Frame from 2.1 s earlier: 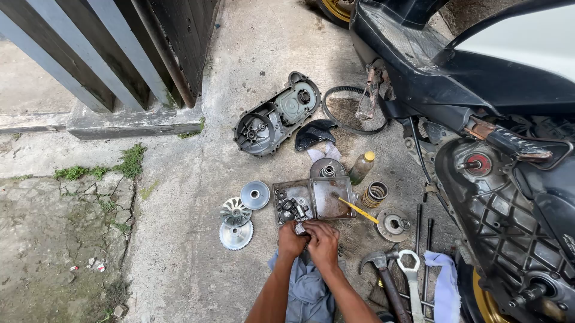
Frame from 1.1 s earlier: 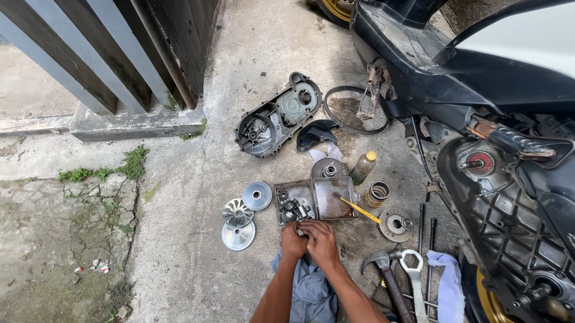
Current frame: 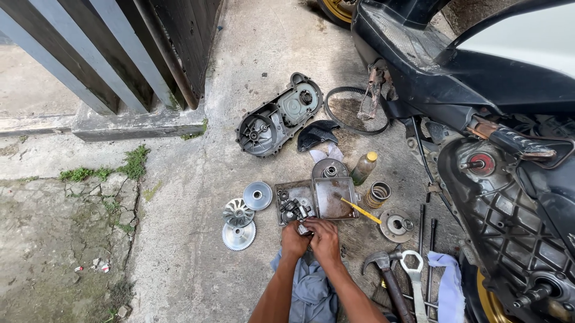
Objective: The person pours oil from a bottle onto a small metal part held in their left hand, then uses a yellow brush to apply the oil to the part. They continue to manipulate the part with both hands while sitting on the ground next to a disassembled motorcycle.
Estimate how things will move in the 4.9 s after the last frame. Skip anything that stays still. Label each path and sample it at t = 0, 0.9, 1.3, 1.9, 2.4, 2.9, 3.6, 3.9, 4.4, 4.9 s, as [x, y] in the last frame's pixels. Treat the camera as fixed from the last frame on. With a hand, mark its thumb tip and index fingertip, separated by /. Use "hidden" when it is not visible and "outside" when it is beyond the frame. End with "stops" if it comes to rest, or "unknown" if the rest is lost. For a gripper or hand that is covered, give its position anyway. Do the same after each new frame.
small brown piece of sandpaper: hidden hidden hidden hidden hidden hidden hidden hidden [331, 240] [317, 239]
right hand: [318, 234]/[305, 224] [314, 234]/[303, 227] [309, 232]/[298, 230] [309, 230]/[302, 230] [317, 226]/[308, 225] [312, 234]/[300, 228] [313, 236]/[301, 227] [311, 238]/[300, 229] [329, 230]/[333, 226] [335, 212]/[336, 214]

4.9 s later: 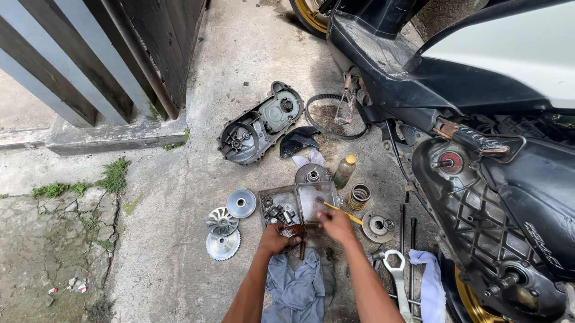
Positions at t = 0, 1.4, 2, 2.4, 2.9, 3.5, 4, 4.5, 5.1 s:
small curved metal part (clutch shoe): [291, 231] [307, 190] [309, 192] [307, 188] [306, 190] [307, 193] [309, 193] [309, 195] [305, 191]
plastic bottle with yellow cap: [344, 171] [361, 186] [362, 193] [360, 194] [361, 195] [363, 191] [364, 191] stops
left hand: [298, 241]/[289, 235] [311, 198]/[303, 192] [313, 187]/[309, 195] [309, 183]/[305, 197] [302, 181]/[302, 195] [316, 201]/[305, 193] [317, 203]/[306, 194] [319, 206]/[306, 197] [318, 194]/[299, 199]
right hand: [318, 215]/[319, 217] [345, 196]/[340, 174] [349, 204]/[342, 183] [347, 204]/[339, 183] [348, 204]/[339, 183] [348, 202]/[337, 181] [350, 202]/[338, 183] [356, 199]/[343, 178] [354, 200]/[340, 182]

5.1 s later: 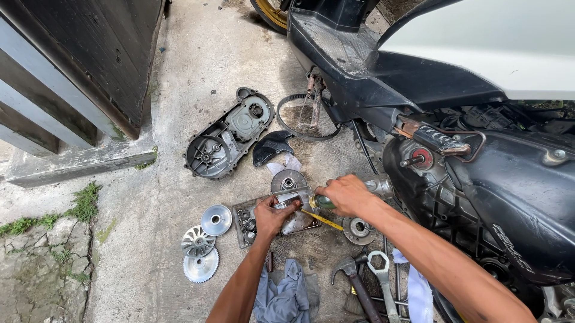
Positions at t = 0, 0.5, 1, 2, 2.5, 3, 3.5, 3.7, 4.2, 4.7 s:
left hand: [300, 204]/[281, 211] [298, 199]/[279, 214] [285, 195]/[280, 213] [296, 219]/[287, 209] [299, 217]/[288, 211] [297, 220]/[291, 211] [300, 219]/[291, 211] [299, 214]/[290, 209] [296, 207]/[284, 205] [295, 207]/[283, 205]
right hand: [337, 209]/[321, 191] [335, 209]/[320, 190] [338, 209]/[322, 192] [337, 209]/[322, 192] [342, 207]/[328, 191] [340, 208]/[327, 193] [338, 213]/[325, 198] [344, 214]/[335, 203] [333, 207]/[333, 205] [331, 205]/[329, 207]

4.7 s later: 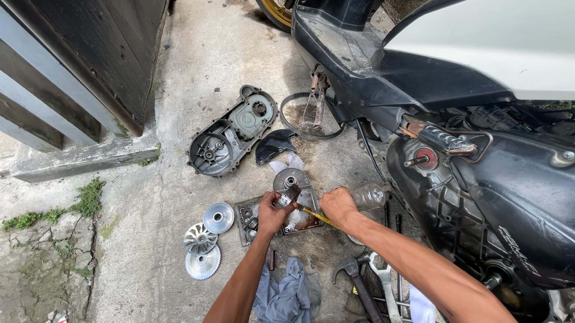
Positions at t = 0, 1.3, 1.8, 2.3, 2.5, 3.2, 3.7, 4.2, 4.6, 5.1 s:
plastic bottle with yellow cap: [352, 201] [352, 200] [352, 200] [354, 199] [354, 200] [355, 201] [355, 200] [344, 188] [338, 173] [338, 161]
right hand: [334, 205]/[331, 206] [336, 203]/[334, 206] [338, 204]/[336, 206] [337, 202]/[335, 204] [340, 204]/[336, 203] [339, 222]/[339, 200] [338, 223]/[337, 201] [331, 207]/[327, 182] [323, 171]/[327, 157] [326, 155]/[335, 145]

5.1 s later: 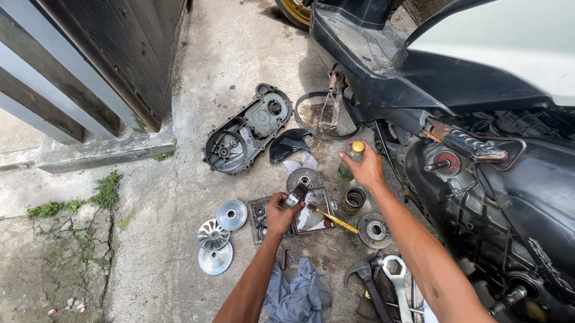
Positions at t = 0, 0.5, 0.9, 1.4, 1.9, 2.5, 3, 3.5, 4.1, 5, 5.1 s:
small curved metal part (clutch shoe): [296, 196] [293, 196] [294, 198] [294, 199] [294, 199] [286, 203] [265, 219] [275, 242] [279, 246] [285, 248] [286, 249]
plastic bottle with yellow cap: [351, 162] [345, 177] [343, 177] [348, 176] stops
small brown piece of sandpaper: [284, 259] [284, 259] [284, 259] [284, 259] [284, 259] [284, 259] [284, 259] [286, 257] [300, 245] [318, 230] [317, 231]
left hand: [303, 204]/[291, 204] [301, 204]/[289, 204] [302, 205]/[290, 205] [302, 207]/[290, 207] [302, 207]/[289, 207] [295, 213]/[282, 212] [276, 229]/[262, 225] [283, 255]/[274, 245] [287, 257]/[275, 250] [295, 259]/[284, 251] [295, 259]/[284, 252]
right hand: [339, 156]/[348, 146] [338, 182]/[341, 165] [336, 177]/[344, 163] [341, 181]/[350, 162] [346, 177]/[352, 163] [340, 165]/[353, 149] [298, 258]/[305, 251] [283, 263]/[294, 260] [300, 242]/[302, 237] [328, 230]/[323, 227] [327, 228]/[324, 227]

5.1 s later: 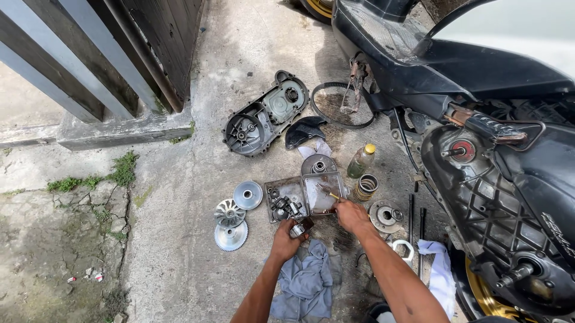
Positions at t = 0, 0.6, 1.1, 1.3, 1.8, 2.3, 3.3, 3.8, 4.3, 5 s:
small brown piece of sandpaper: [331, 211] [327, 213] [328, 211] [325, 211] [316, 211] [306, 212] [302, 215] [304, 217] [309, 214] [306, 219]
left hand: [309, 237]/[298, 230] [309, 236]/[299, 228] [308, 235]/[299, 227] [308, 234]/[298, 227] [309, 235]/[298, 227] [308, 219]/[302, 216] [300, 222]/[303, 219] [308, 221]/[304, 220] [314, 231]/[300, 216] [310, 230]/[298, 222]
right hand: [339, 210]/[335, 210] [336, 215]/[333, 214] [340, 215]/[337, 215] [339, 214]/[336, 212] [338, 214]/[335, 202] [308, 215]/[307, 210] [304, 215]/[304, 214] [307, 213]/[306, 214] [312, 207]/[310, 208] [305, 222]/[301, 217]

